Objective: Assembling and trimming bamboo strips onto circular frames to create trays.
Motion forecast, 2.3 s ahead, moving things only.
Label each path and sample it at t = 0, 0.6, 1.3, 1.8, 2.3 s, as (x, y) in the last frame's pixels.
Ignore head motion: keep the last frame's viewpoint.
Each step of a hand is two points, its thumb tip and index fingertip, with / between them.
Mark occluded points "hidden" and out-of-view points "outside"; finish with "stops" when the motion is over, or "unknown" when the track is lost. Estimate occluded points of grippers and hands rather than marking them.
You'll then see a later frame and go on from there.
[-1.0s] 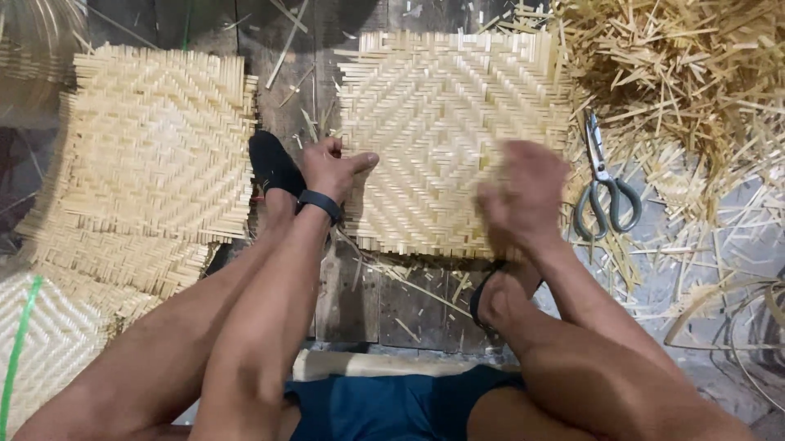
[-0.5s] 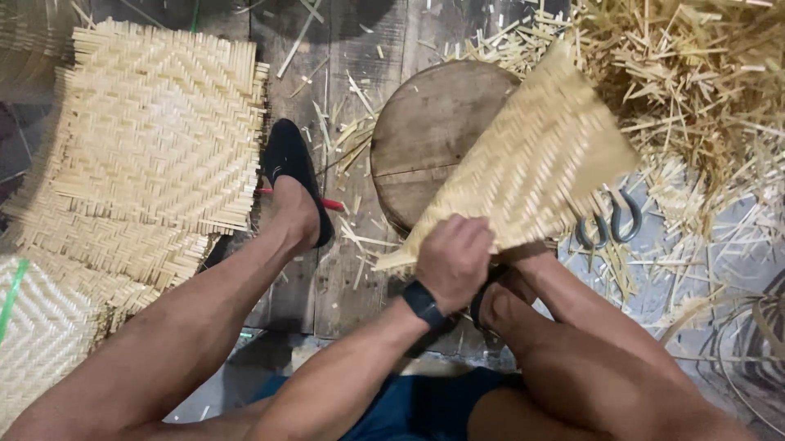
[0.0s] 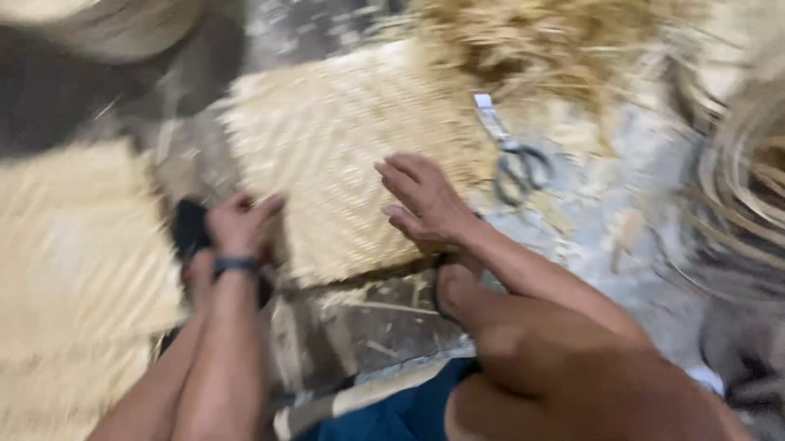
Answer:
single bamboo hoop: hidden hidden (664, 178) (551, 65) (302, 77)
bunch of bamboo hoops: hidden hidden (657, 183) (599, 178) (599, 178)
left hand: (278, 198)/(263, 210) (267, 193)/(248, 199) (278, 189)/(255, 192) (418, 223)/(344, 142) (206, 175)/(223, 129)
right hand: (391, 212)/(387, 170) outside (633, 250)/(638, 238) outside outside/(522, 12)

